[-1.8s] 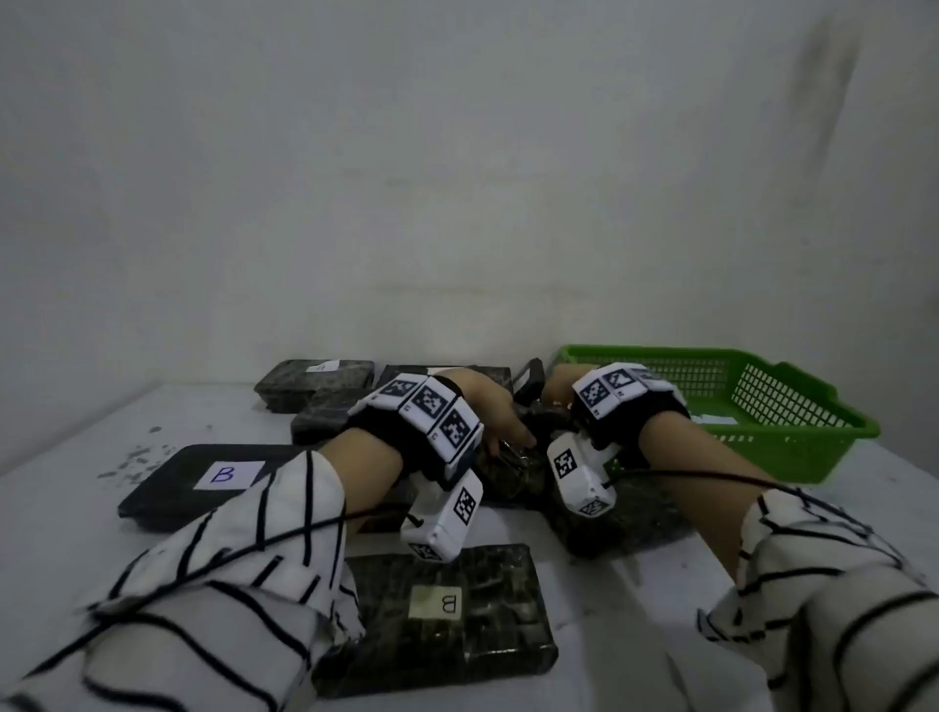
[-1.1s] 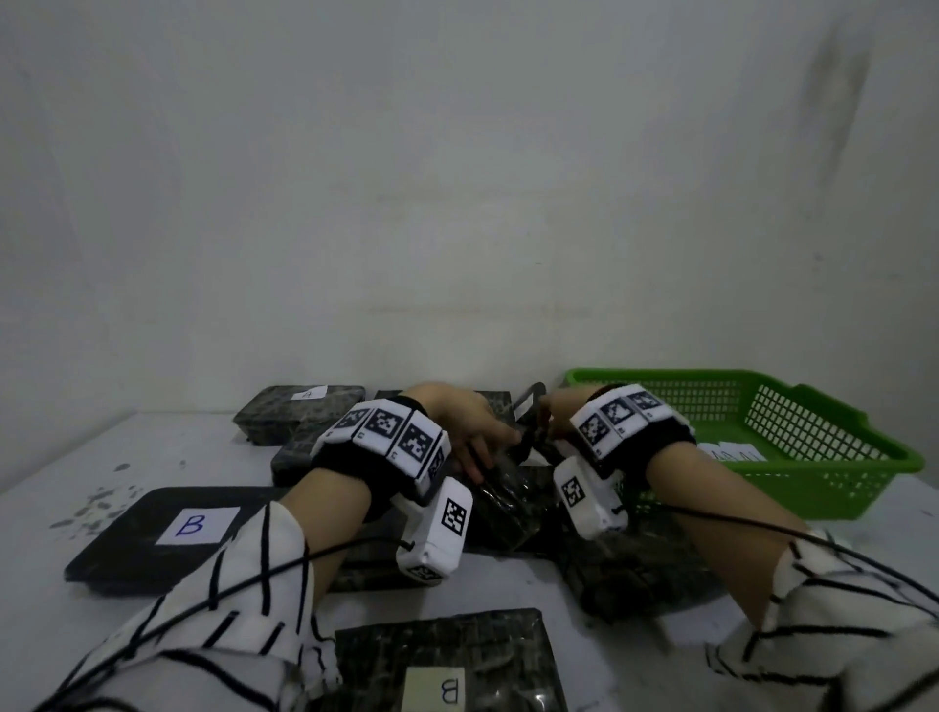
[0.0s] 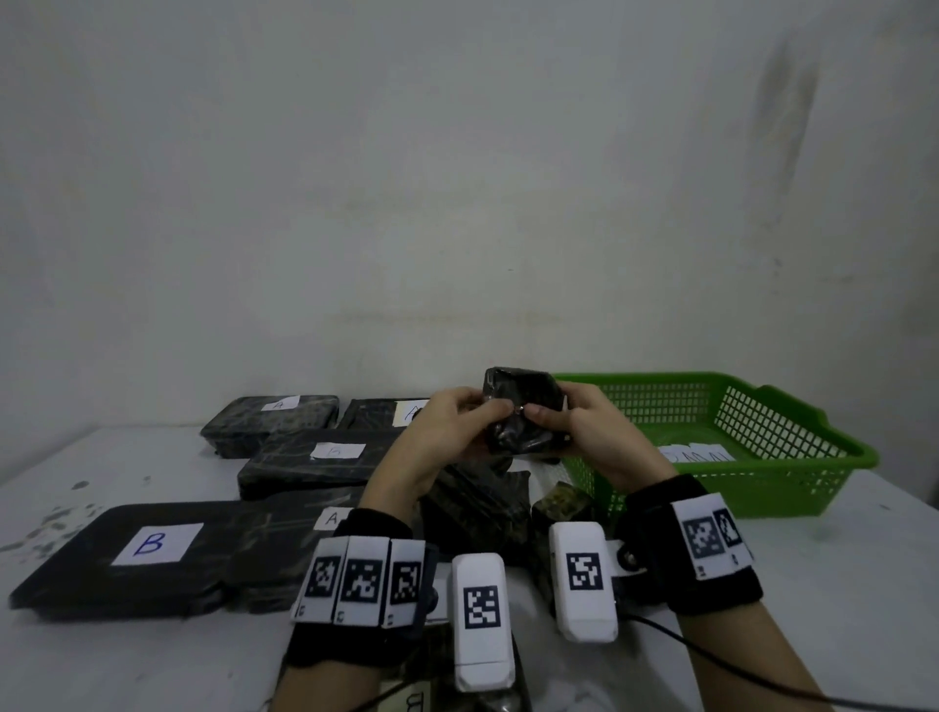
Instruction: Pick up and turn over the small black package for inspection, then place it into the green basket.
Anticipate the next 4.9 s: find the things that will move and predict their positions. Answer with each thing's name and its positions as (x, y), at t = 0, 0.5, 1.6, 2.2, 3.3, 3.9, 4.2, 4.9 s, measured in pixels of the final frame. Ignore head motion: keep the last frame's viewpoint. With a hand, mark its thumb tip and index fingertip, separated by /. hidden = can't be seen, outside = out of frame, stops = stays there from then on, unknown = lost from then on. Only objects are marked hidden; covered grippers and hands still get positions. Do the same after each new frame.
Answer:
small black wrapped package: (524, 410) (505, 418) (514, 394) (516, 413) (514, 406) (526, 401) (526, 396) (515, 385)
left hand: (512, 403)/(507, 406) (495, 416)/(496, 408) (498, 387)/(506, 392) (501, 407)/(518, 393) (510, 390)/(513, 386) (513, 413)/(515, 363) (530, 366)/(532, 350) (512, 377)/(502, 354)
right hand: (521, 408)/(509, 394) (515, 414)/(507, 402) (519, 378)/(510, 375) (523, 399)/(538, 393) (531, 404)/(521, 348) (539, 426)/(526, 360) (532, 366)/(522, 356) (526, 383)/(540, 365)

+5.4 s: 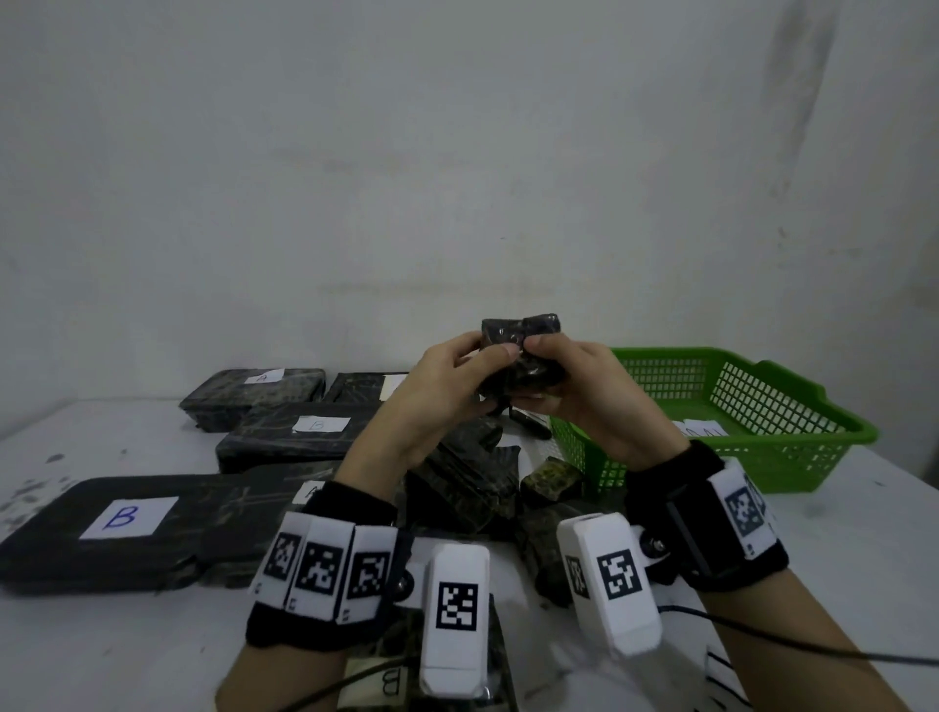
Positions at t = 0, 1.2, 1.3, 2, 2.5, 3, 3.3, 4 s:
small black wrapped package: (521, 352) (498, 368) (516, 360) (513, 367) (516, 369) (496, 359) (510, 366) (533, 380)
left hand: (515, 346)/(519, 338) (455, 303)/(503, 343) (483, 298)/(506, 336) (511, 375)/(493, 338) (522, 382)/(512, 319) (480, 348)/(478, 343) (543, 339)/(504, 357) (542, 390)/(508, 339)
right hand: (524, 339)/(500, 349) (486, 395)/(493, 343) (478, 393)/(506, 337) (524, 378)/(516, 336) (521, 371)/(521, 338) (511, 369)/(506, 332) (498, 398)/(513, 335) (530, 375)/(518, 357)

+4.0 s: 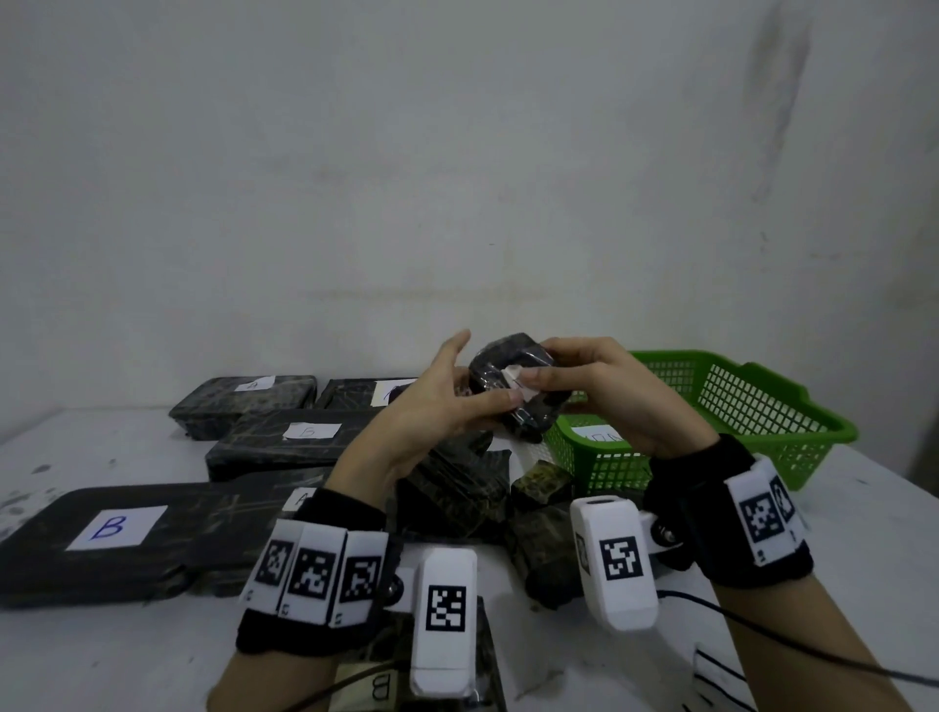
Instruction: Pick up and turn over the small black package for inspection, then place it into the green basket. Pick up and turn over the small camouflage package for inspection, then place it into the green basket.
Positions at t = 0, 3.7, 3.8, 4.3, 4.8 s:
small camouflage wrapped package: (541, 483) (509, 377) (496, 378) (499, 395) (495, 405)
left hand: (528, 395)/(496, 344) (520, 356)/(519, 367) (495, 362)/(482, 337) (492, 384)/(493, 366) (485, 405)/(475, 390)

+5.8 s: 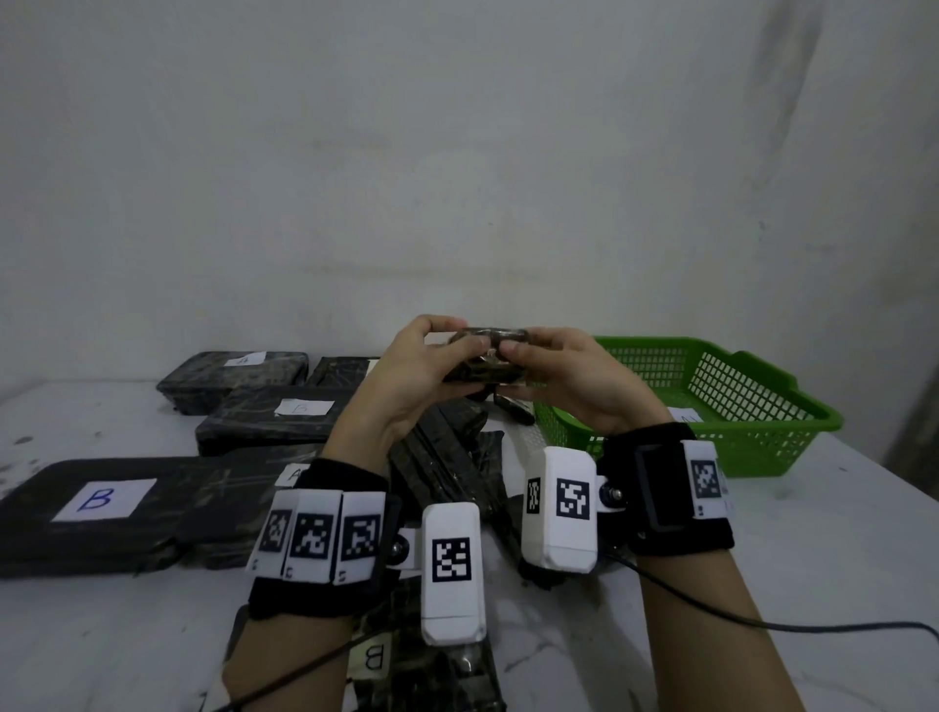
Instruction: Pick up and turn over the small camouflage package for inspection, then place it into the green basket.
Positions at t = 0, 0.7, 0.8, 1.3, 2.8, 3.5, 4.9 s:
small camouflage wrapped package: (489, 355) (494, 366) (494, 367) (481, 343) (512, 358) (503, 359) (499, 343)
left hand: (483, 337)/(471, 325) (484, 354)/(474, 329) (481, 354)/(474, 330) (474, 364)/(471, 312) (518, 362)/(502, 318) (503, 357)/(504, 333) (507, 339)/(479, 290)
right hand: (500, 346)/(482, 343) (500, 362)/(494, 363) (497, 364)/(495, 365) (507, 334)/(496, 332) (497, 382)/(502, 345) (507, 368)/(504, 346) (508, 336)/(486, 324)

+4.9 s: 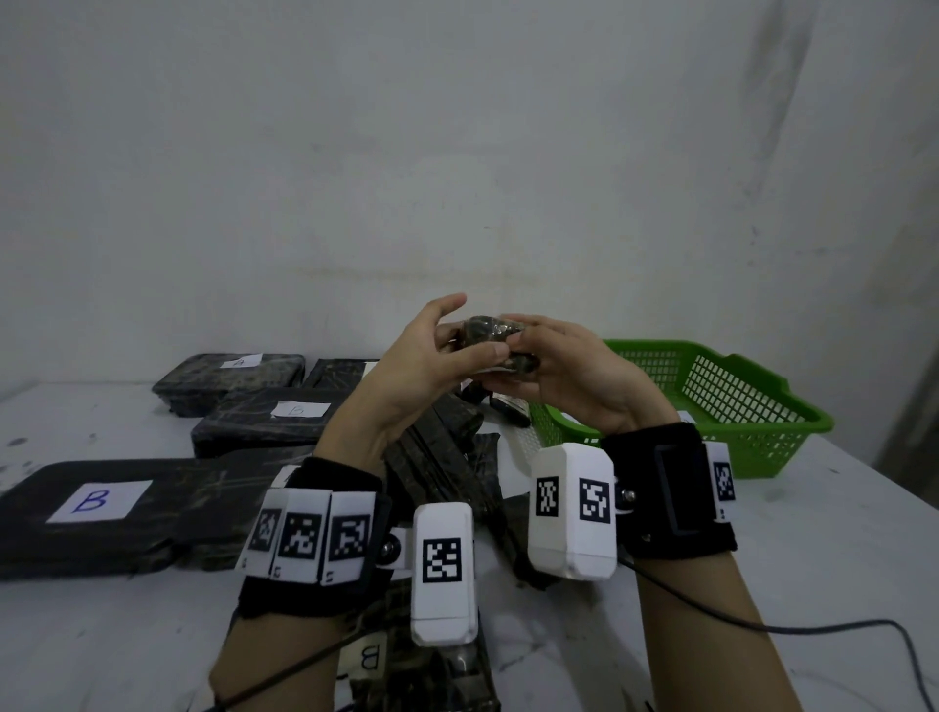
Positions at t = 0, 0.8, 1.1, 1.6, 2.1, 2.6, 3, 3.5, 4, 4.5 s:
small camouflage wrapped package: (494, 345) (500, 343) (499, 341) (503, 338) (498, 368) (504, 363) (500, 349) (503, 355) stops
left hand: (502, 341)/(475, 293) (487, 340)/(497, 322) (485, 338)/(496, 325) (487, 351)/(496, 319) (505, 360)/(501, 350) (504, 367)/(510, 343) (495, 348)/(500, 308) (502, 337)/(502, 326) (497, 359)/(506, 310) (501, 346)/(488, 327)
right hand: (503, 339)/(482, 326) (512, 345)/(500, 337) (511, 345)/(500, 336) (506, 350)/(501, 315) (512, 391)/(499, 359) (518, 375)/(508, 357) (508, 363)/(504, 322) (506, 349)/(510, 327) (494, 367)/(497, 333) (510, 359)/(509, 337)

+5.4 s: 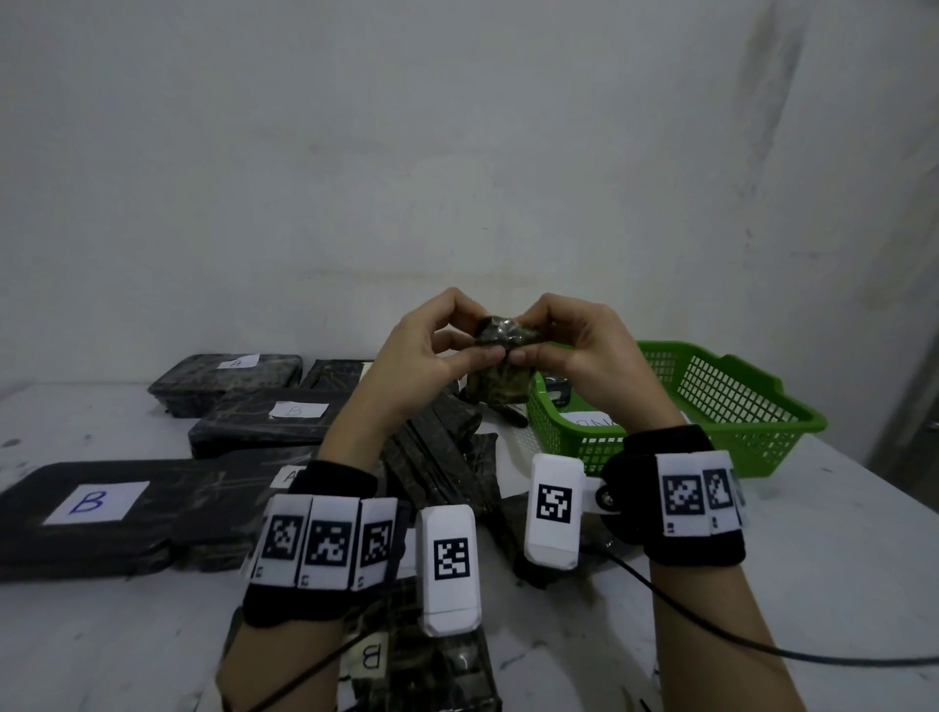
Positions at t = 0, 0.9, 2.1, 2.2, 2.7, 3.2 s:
small camouflage wrapped package: (502, 360) (523, 329) (501, 373) (502, 368) (493, 363) (501, 332)
left hand: (506, 350)/(487, 329) (507, 359)/(495, 322) (503, 359)/(479, 342) (510, 350)/(486, 328) (495, 356)/(476, 348) (507, 304)/(488, 324)
right hand: (500, 361)/(514, 342) (524, 315)/(536, 307) (508, 374)/(512, 361) (506, 369)/(509, 358) (502, 362)/(506, 338) (472, 372)/(486, 336)

